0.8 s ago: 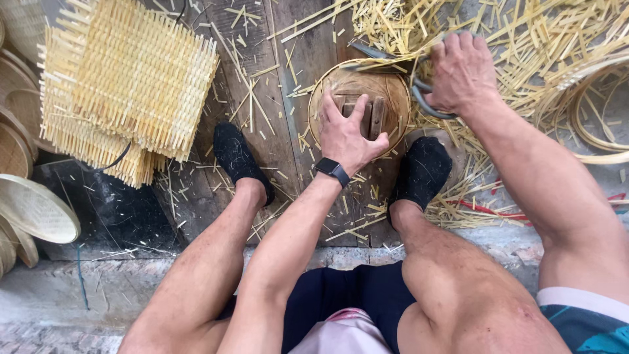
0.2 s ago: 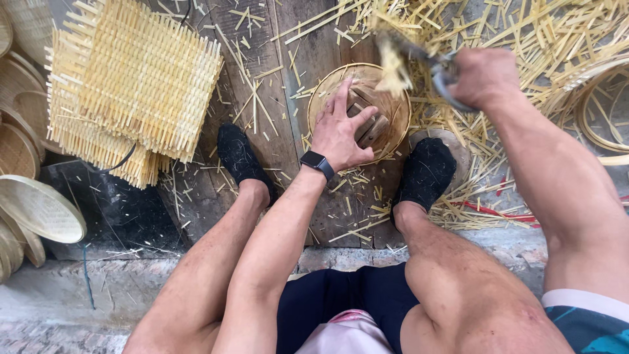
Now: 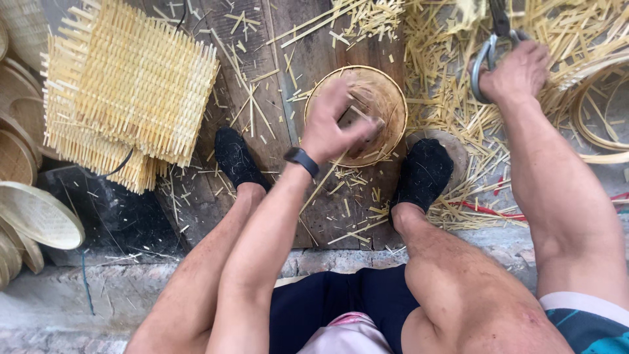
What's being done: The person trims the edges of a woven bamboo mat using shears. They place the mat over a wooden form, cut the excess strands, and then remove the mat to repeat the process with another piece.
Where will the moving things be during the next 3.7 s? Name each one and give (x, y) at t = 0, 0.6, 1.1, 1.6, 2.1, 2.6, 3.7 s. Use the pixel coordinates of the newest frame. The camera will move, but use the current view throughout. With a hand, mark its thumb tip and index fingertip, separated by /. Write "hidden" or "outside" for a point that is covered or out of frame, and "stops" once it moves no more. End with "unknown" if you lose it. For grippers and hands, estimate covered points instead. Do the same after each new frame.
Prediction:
metal shears with grey handles: (500, 35) (483, 54) stops
round wooden form with block handle: (359, 115) (365, 130) (364, 129) (360, 110) (355, 86) (368, 78) (390, 83)
round woven bamboo tray: (356, 116) (365, 127) (364, 127) (360, 108) (355, 86) (346, 69) (278, 17)
left hand: (367, 123)/(352, 78) (359, 83)/(355, 77) (327, 93)/(320, 90) (317, 114)/(312, 111) (341, 134)/(346, 135) (323, 126)/(319, 108) (256, 80)/(259, 83)
right hand: (476, 74)/(519, 47) (401, 105)/(407, 103) (405, 124)/(410, 121) (407, 109)/(410, 109) (391, 119)/(390, 122) (376, 113)/(402, 80) (394, 111)/(395, 94)

